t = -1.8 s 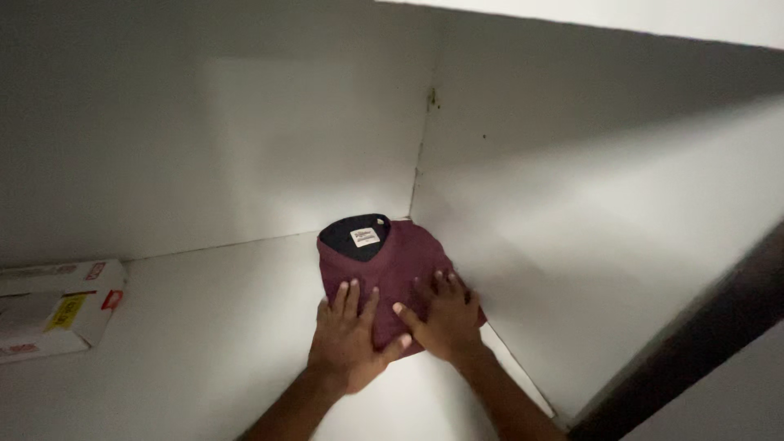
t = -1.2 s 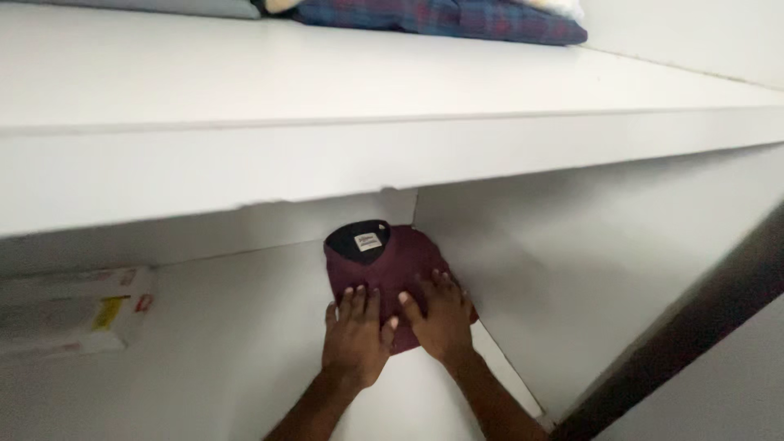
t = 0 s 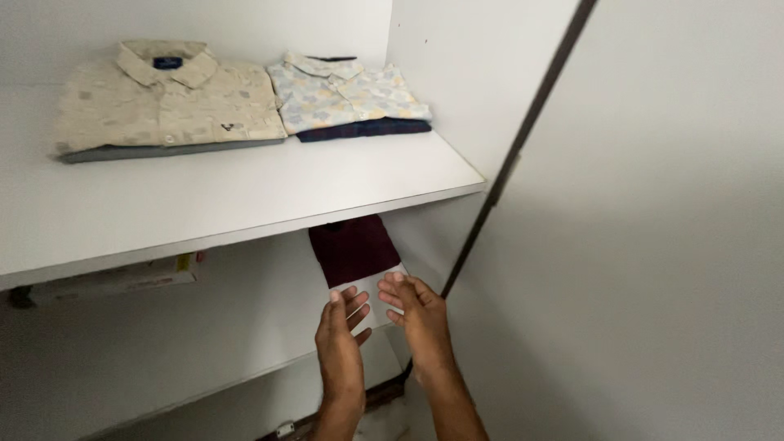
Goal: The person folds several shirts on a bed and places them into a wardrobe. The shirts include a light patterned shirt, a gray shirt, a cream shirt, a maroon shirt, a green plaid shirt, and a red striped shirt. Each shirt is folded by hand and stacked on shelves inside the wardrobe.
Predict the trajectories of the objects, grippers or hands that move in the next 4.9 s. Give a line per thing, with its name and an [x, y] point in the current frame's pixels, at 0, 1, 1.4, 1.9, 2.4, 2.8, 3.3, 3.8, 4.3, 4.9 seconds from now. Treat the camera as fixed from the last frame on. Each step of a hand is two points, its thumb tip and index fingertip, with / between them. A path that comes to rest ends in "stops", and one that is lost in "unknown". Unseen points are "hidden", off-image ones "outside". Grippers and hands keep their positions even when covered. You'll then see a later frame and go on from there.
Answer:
left hand: [331, 294]/[356, 292] outside outside outside outside outside outside outside outside outside
right hand: [398, 274]/[383, 280] outside outside unknown

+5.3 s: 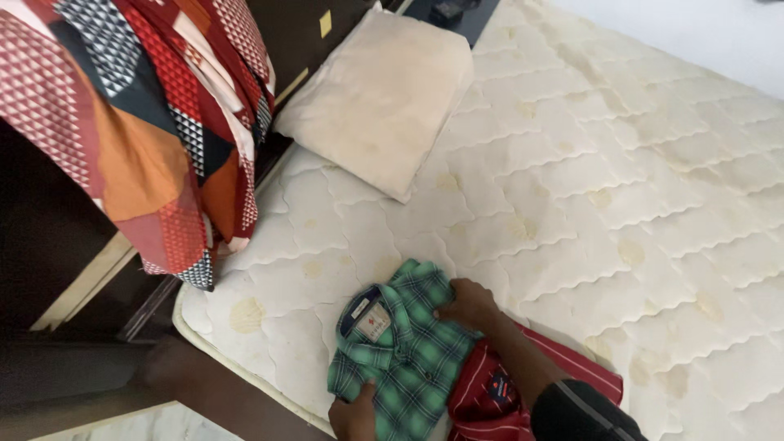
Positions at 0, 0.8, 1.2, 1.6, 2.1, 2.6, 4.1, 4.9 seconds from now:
green plaid shirt: [404, 349] [348, 368] outside hidden hidden hidden hidden hidden
left hand: [372, 384]/[355, 392] [297, 390]/[259, 377] outside unknown
right hand: [439, 316]/[451, 294] [403, 332]/[398, 283] [265, 382]/[271, 278] unknown

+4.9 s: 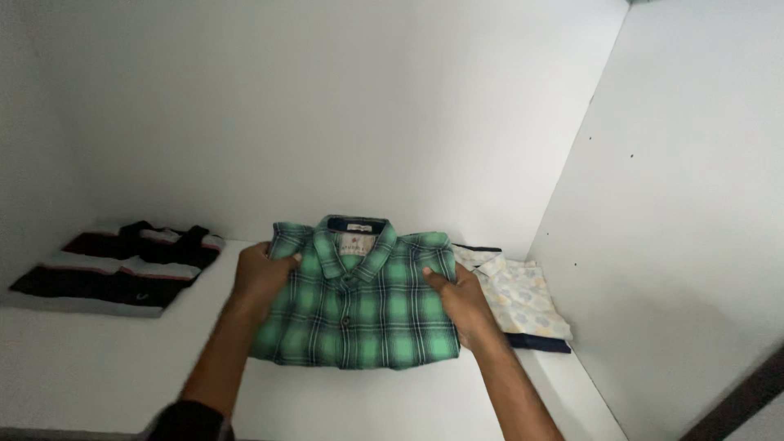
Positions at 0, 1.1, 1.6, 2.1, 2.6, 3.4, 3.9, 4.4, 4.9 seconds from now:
green plaid shirt: [358, 300] [376, 254] [382, 242] [370, 253] [370, 253] [370, 253] [370, 253] [370, 253] [358, 252]
left hand: [300, 258]/[294, 254] [335, 249]/[325, 256] [370, 245]/[357, 223] [384, 264]/[371, 243] [375, 278]/[360, 262] [398, 275]/[395, 270] [413, 298]/[415, 297] [378, 292]/[375, 286] [335, 267]/[329, 283]
right hand: [426, 270]/[421, 268] [429, 263]/[442, 263] [401, 252]/[421, 231] [385, 261]/[396, 245] [378, 282]/[391, 266] [418, 276]/[427, 262] [448, 294]/[452, 284] [435, 298]/[443, 291] [395, 284]/[422, 284]

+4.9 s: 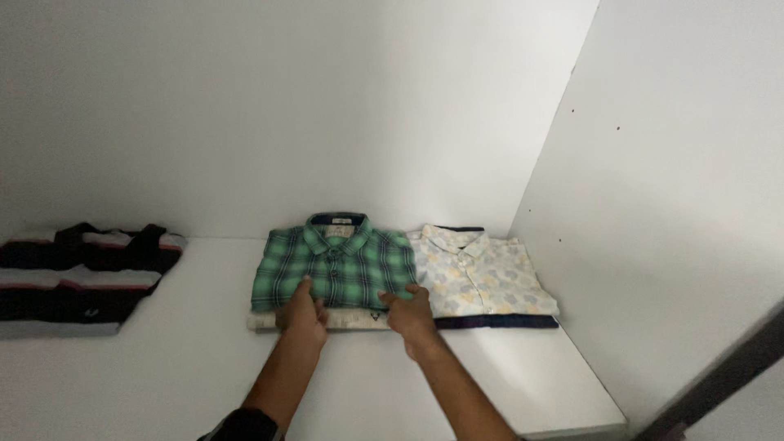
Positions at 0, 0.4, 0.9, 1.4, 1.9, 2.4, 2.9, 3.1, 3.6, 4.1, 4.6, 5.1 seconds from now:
green plaid shirt: [336, 267] [331, 268] [326, 274] [334, 287] [329, 301] [392, 278] [471, 297] [473, 300] [476, 299] [487, 284] stops
left hand: [307, 281]/[302, 299] [303, 282]/[305, 290] [243, 264]/[264, 271] [285, 257]/[289, 278] [287, 287]/[265, 295] [341, 253]/[323, 243] [422, 278]/[414, 268] [423, 281]/[412, 271] [430, 289]/[405, 276] [494, 299]/[467, 273] [494, 307]/[466, 282] [490, 320]/[463, 292]
right hand: [381, 296]/[406, 289] [386, 275]/[428, 291] [390, 265]/[403, 281] [392, 264]/[388, 275] [383, 280]/[400, 282] [442, 262]/[445, 249] [507, 283]/[514, 270] [508, 287]/[515, 275] [513, 294]/[524, 268] [485, 286]/[497, 272] [484, 295]/[497, 279] [482, 304]/[491, 289]

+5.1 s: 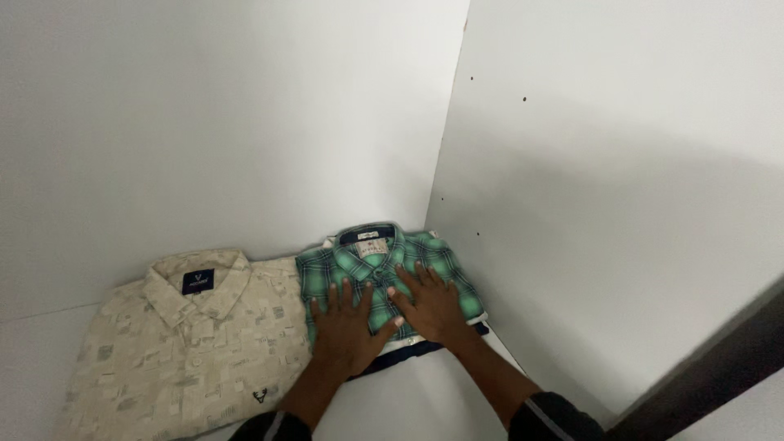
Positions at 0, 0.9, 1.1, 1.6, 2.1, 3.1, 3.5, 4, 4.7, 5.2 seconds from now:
left hand: [399, 321]/[365, 284] [382, 351]/[343, 298] [372, 354]/[327, 305] [336, 403]/[288, 354] outside/[302, 388] outside unknown
right hand: [390, 296]/[401, 268] [404, 294]/[421, 266] [403, 301]/[419, 271] [384, 360]/[396, 307] outside/[384, 358] unknown

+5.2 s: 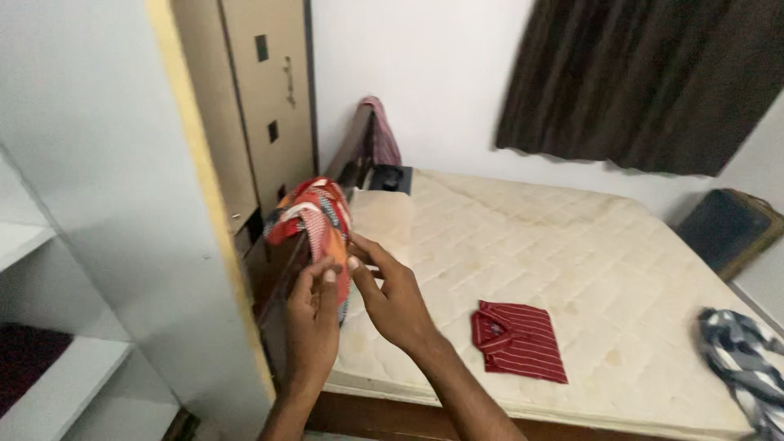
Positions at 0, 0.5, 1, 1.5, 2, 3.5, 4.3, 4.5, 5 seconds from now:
red striped shirt: [519, 341] [519, 341] [519, 341] [519, 341] [519, 341] [533, 344] [537, 322] [529, 307] [489, 285]
left hand: [329, 273]/[330, 260] [517, 303]/[517, 297] [541, 324]/[541, 320] [549, 321]/[538, 322] [533, 353]/[531, 368] [536, 368]/[526, 400] [506, 342]/[481, 342] [504, 323]/[478, 321] [462, 290]/[439, 284]
right hand: [351, 260]/[350, 231] [537, 289]/[529, 274] [567, 281]/[561, 278] [571, 273]/[567, 270] [557, 279]/[549, 273] [535, 320]/[534, 310] [559, 301]/[543, 289] [554, 291]/[538, 280] [516, 265]/[504, 258]

